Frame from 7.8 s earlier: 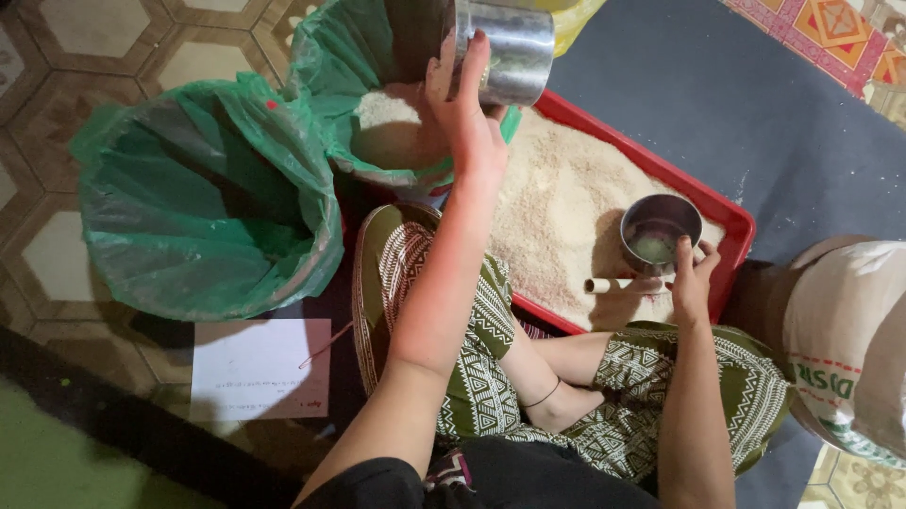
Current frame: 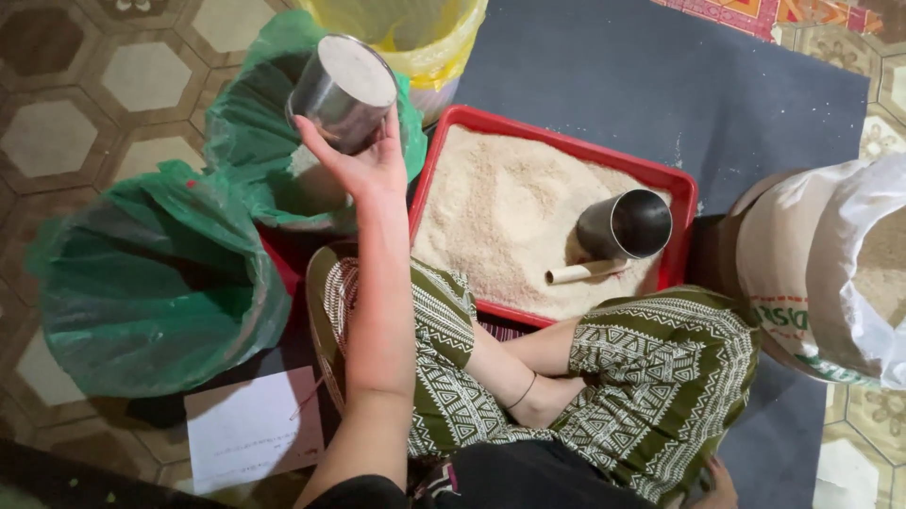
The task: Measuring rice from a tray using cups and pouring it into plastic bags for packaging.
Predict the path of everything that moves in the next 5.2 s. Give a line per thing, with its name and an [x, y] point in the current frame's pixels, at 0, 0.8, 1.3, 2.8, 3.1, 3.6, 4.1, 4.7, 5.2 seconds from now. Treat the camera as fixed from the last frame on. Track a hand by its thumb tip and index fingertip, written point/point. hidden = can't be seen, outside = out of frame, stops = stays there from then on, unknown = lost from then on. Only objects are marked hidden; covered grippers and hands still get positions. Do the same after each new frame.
shiny steel measuring cup: [341, 93] [542, 163] [534, 191] [496, 168] [479, 157] [460, 194] [490, 230] [534, 197] [509, 177]
dark metal cup with yellow label: [624, 226] [624, 226] [624, 223] [600, 219] [624, 184] [590, 201] [572, 239] [572, 230] [565, 214]
left hand: [302, 121]/[327, 103] [560, 175]/[508, 132] [544, 217]/[532, 156] [496, 161]/[489, 165] [491, 157]/[481, 165] [478, 196]/[474, 193] [523, 233]/[511, 228] [538, 183]/[524, 183] [525, 197]/[528, 186]
right hand: [656, 497]/[670, 480] [613, 444]/[621, 427] [614, 217]/[652, 190] [588, 223]/[627, 193] [593, 206]/[643, 166] [567, 236]/[602, 189] [543, 257]/[588, 226] [573, 217]/[598, 215] [584, 201]/[603, 206]

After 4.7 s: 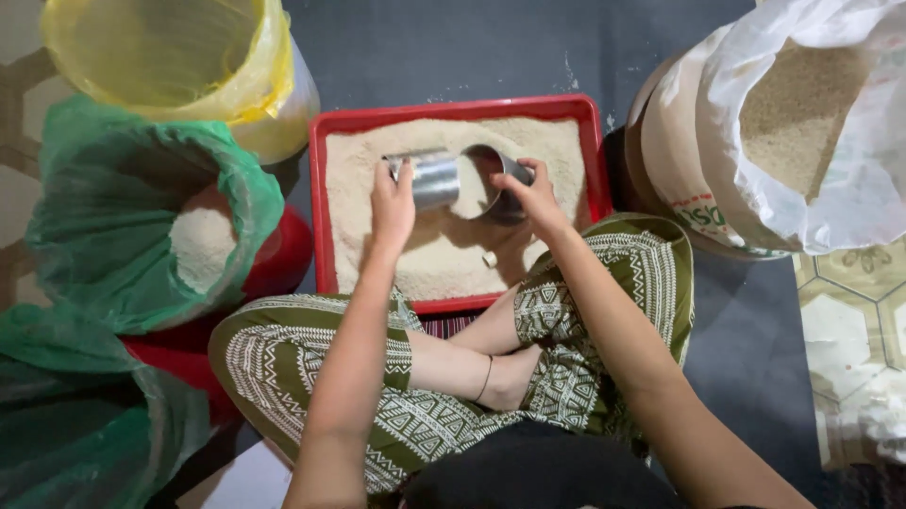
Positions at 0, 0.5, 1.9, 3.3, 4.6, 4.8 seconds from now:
shiny steel measuring cup: [423, 178] [406, 157] [417, 174] [417, 174] hidden hidden
dark metal cup with yellow label: [495, 184] [485, 168] [468, 139] [466, 142] [443, 151] [441, 152]
left hand: [417, 164]/[410, 166] [432, 171]/[430, 159] [417, 205]/[400, 148] [432, 210]/[401, 146] stops
right hand: [483, 175]/[513, 159] [490, 153]/[519, 146] [443, 188]/[493, 140] [445, 196]/[487, 149] [435, 209]/[455, 167] [435, 212]/[454, 173]

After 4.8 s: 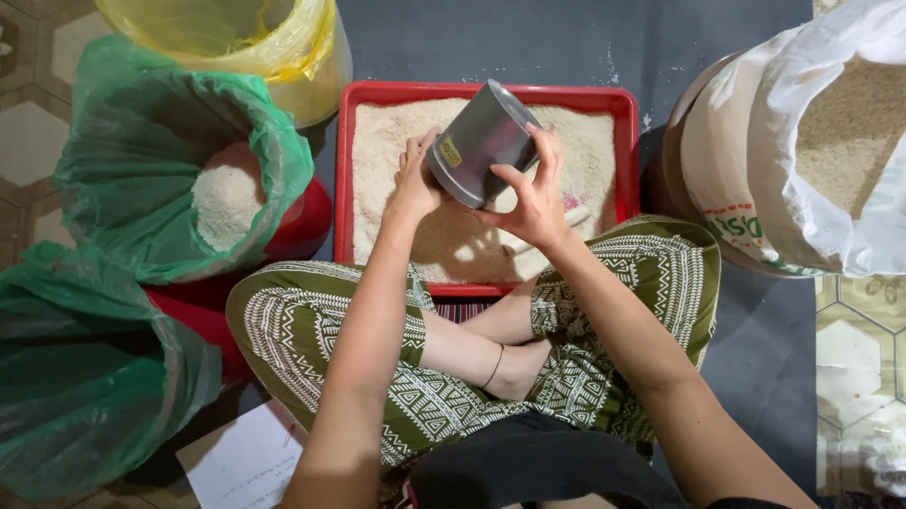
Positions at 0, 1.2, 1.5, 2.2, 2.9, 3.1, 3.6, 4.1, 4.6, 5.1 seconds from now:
dark metal cup with yellow label: [483, 143] [536, 171] [531, 175] [528, 175] [544, 135] [523, 134] [515, 129] [498, 128] [492, 119] [474, 128]
left hand: [462, 197]/[437, 127] [433, 263]/[397, 218] [442, 267]/[399, 217] [498, 215]/[500, 189] [413, 170]/[400, 163] [430, 162]/[430, 160] [443, 171]/[446, 156] [421, 166]/[434, 151] [418, 164]/[410, 151] [517, 246]/[499, 189]
right hand: [467, 204]/[493, 166] [508, 206]/[540, 151] [502, 214]/[536, 157] [498, 202]/[539, 153] [524, 165]/[584, 119] [493, 177]/[560, 123] [493, 181]/[538, 131] [478, 187]/[522, 138] [471, 180]/[512, 134] [466, 200]/[485, 164]

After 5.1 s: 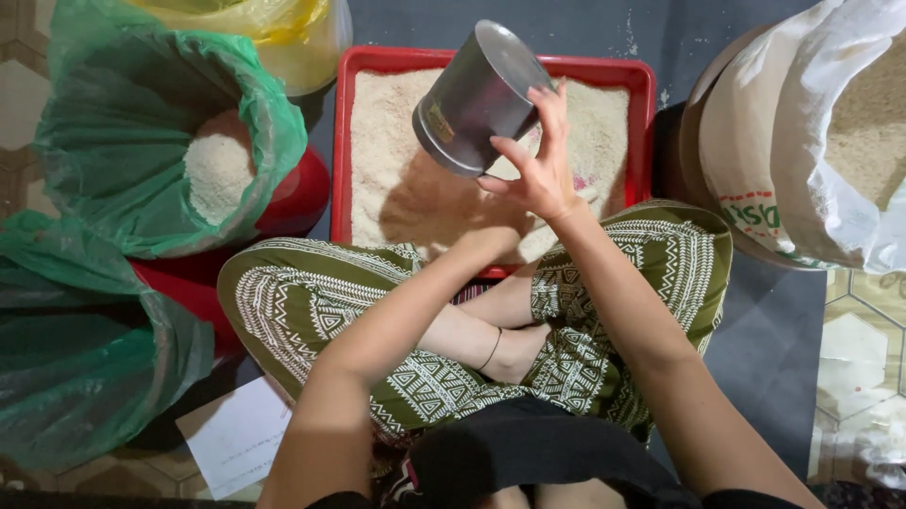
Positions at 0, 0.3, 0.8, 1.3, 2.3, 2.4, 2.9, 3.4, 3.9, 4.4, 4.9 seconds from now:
dark metal cup with yellow label: [481, 99] [526, 76] [597, 89] [593, 100] [570, 117] stops
cream leveling tube: [533, 219] [533, 219] [549, 216] [496, 210] [452, 107] [454, 108] [462, 127] [466, 137] [472, 149] [474, 161] [475, 166]
left hand: [520, 224]/[505, 165] [528, 265]/[536, 205] [526, 225]/[517, 212] [463, 199]/[468, 201] [428, 124]/[430, 102] [431, 127]/[432, 108] [442, 143]/[443, 122] [446, 151]/[448, 131] [444, 153]/[450, 137] [440, 156]/[452, 141] [435, 158]/[451, 144]
right hand: [470, 175]/[491, 137] [504, 143]/[539, 108] [568, 115]/[638, 77] [588, 110]/[640, 96] [559, 128]/[611, 104] [560, 127]/[610, 104] [546, 125]/[603, 106] stops

